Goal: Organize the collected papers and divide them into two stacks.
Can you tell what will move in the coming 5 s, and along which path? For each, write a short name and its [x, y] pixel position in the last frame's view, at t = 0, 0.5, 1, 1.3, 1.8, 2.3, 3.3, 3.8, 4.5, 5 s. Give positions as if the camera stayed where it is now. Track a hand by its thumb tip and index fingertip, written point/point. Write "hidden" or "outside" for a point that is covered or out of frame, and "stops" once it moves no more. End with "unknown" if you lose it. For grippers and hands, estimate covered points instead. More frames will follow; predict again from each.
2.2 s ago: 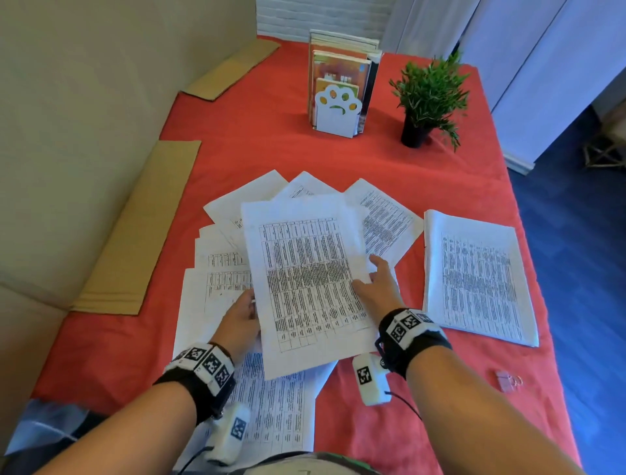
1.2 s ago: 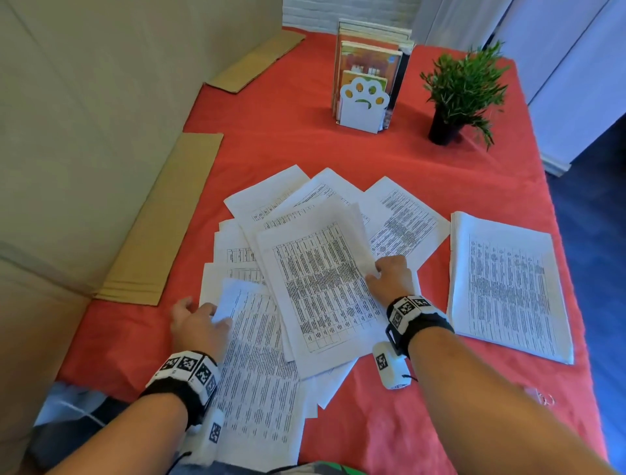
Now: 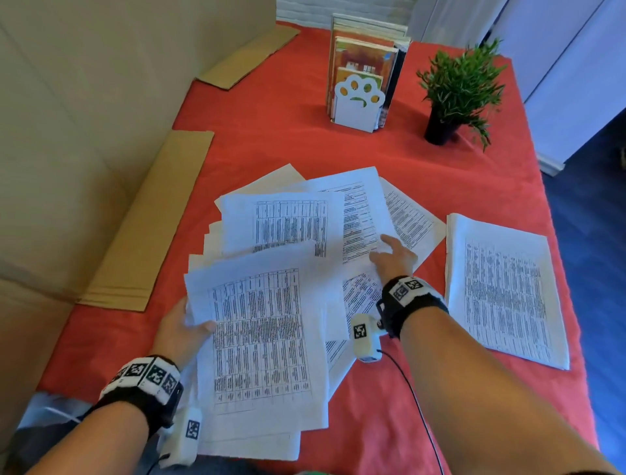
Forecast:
bundle of printed papers: [259, 338] [202, 280] [269, 305] [312, 320] [318, 323] [364, 284] [381, 257] [355, 261] [325, 310] [325, 316]
left hand: [213, 324]/[209, 299] [157, 290]/[145, 275] [225, 293]/[219, 265] [279, 291]/[248, 252] [283, 293]/[275, 268] [282, 279]/[261, 258] [274, 260]/[274, 255] [269, 295]/[264, 260] [285, 283]/[256, 266] [277, 286]/[268, 284]
right hand: [376, 256]/[377, 235] [373, 273]/[376, 264] [365, 298]/[352, 298] [376, 304]/[387, 266] [378, 308]/[373, 316] [402, 299]/[405, 300] [424, 287]/[431, 265] [405, 280]/[411, 274] [380, 307]/[367, 282] [363, 292]/[369, 284]

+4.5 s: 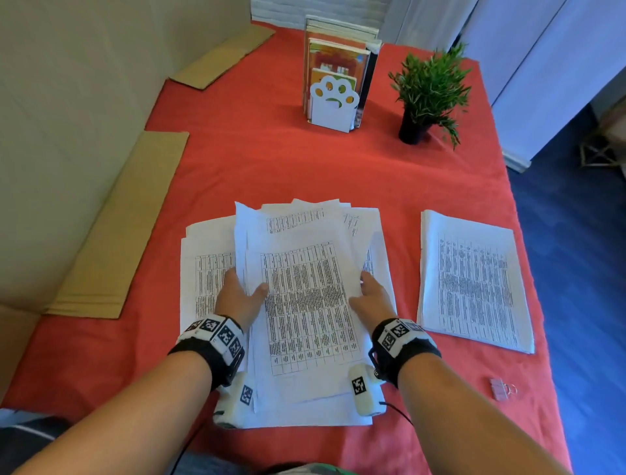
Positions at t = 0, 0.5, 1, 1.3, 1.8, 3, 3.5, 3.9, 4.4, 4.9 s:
bundle of printed papers: [305, 309] [305, 314] [306, 317] [284, 317] [260, 316] [313, 324] [296, 323] [276, 310] [259, 291] [295, 311]
left hand: [264, 283]/[234, 267] [256, 286]/[247, 285] [212, 316]/[204, 291] [239, 305]/[217, 285] [212, 306]/[194, 286] [255, 289]/[253, 277] [251, 290]/[238, 275] [218, 295]/[211, 285] [210, 286]/[194, 282] [248, 280]/[244, 263]
right hand: [358, 303]/[346, 279] [342, 289]/[348, 281] [357, 306]/[362, 272] [335, 294]/[328, 275] [392, 300]/[397, 275] [378, 313]/[378, 287] [361, 311]/[354, 313] [349, 318]/[350, 322] [349, 309]/[337, 310] [341, 290]/[338, 267]

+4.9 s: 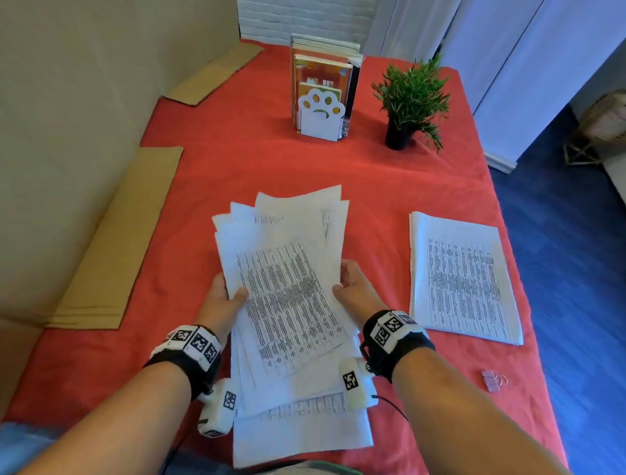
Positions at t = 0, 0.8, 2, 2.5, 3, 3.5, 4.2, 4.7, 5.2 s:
bundle of printed papers: [291, 313] [328, 174] [315, 243] [310, 244] [309, 245] [314, 253] [318, 253] [321, 257] [320, 249]
left hand: [244, 285]/[240, 269] [268, 224]/[259, 190] [255, 162]/[230, 167] [272, 246]/[255, 216] [270, 231]/[251, 207] [266, 229]/[259, 211] [257, 202]/[246, 187] [277, 258]/[271, 242] [279, 266]/[267, 255]
right hand: [334, 291]/[330, 269] [376, 242]/[375, 222] [346, 273]/[342, 248] [353, 278]/[350, 254] [374, 234]/[377, 170] [357, 268]/[363, 243] [351, 272]/[353, 257] [355, 259]/[356, 251] [364, 269]/[359, 262]

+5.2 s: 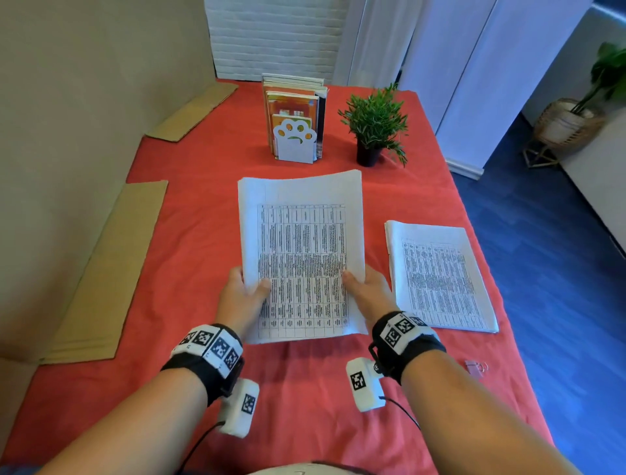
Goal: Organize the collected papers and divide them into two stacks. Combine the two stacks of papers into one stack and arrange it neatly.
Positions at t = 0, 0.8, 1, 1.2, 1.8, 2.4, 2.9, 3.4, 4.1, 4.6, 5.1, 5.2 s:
bundle of printed papers: [302, 260] [353, 284] [357, 301] [344, 323] [339, 319] [329, 312] [339, 319] [343, 303] [362, 280] [368, 276] [362, 275] [361, 273]
neat stack of printed papers: [439, 275] [439, 275] [439, 275] [439, 274] [429, 265] [385, 310] hidden hidden hidden hidden hidden hidden
left hand: [265, 278]/[254, 270] [314, 306]/[312, 305] [318, 321]/[316, 320] [315, 338]/[303, 334] [302, 334]/[295, 324] [289, 325]/[293, 321] [302, 337]/[278, 308] [307, 310]/[290, 299] [328, 277]/[308, 256] [316, 226]/[310, 237] [320, 269]/[310, 250] [321, 269]/[309, 247]
right hand: [343, 274]/[339, 268] [460, 296]/[452, 304] [487, 308]/[486, 305] [484, 315]/[490, 307] [474, 289]/[469, 281] [389, 332]/[388, 328] [386, 333]/[384, 339] [391, 331]/[389, 317] [410, 303]/[411, 268] [396, 280]/[400, 256] [394, 284]/[399, 261] [393, 282]/[397, 265]

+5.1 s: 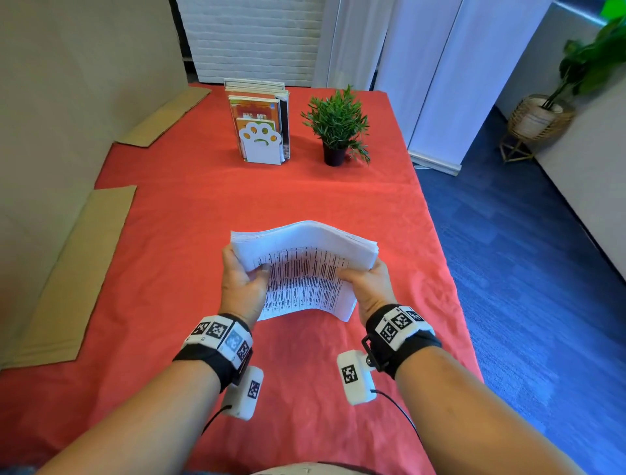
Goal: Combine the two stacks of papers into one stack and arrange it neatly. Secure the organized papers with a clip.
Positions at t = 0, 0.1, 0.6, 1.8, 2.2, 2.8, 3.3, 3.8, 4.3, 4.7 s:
bundle of printed papers: [305, 269] [305, 267] [302, 271] [299, 346] [298, 347] [290, 347] stops
pink binder clip: hidden hidden hidden hidden [332, 325] [313, 334] [309, 309] [296, 273] stops
left hand: [265, 264]/[252, 246] [267, 264]/[253, 244] [271, 280]/[268, 264] [263, 342]/[260, 335] [263, 342]/[251, 331] [262, 282]/[255, 259] [274, 279]/[277, 279] [274, 282]/[275, 279] stops
right hand: [338, 276]/[341, 254] [337, 275]/[338, 258] [332, 272]/[333, 268] [417, 360]/[427, 348] [344, 316]/[330, 312] [316, 332]/[324, 348] [317, 305]/[317, 311] [302, 271]/[298, 276] [295, 276]/[292, 277] [310, 304]/[295, 293]

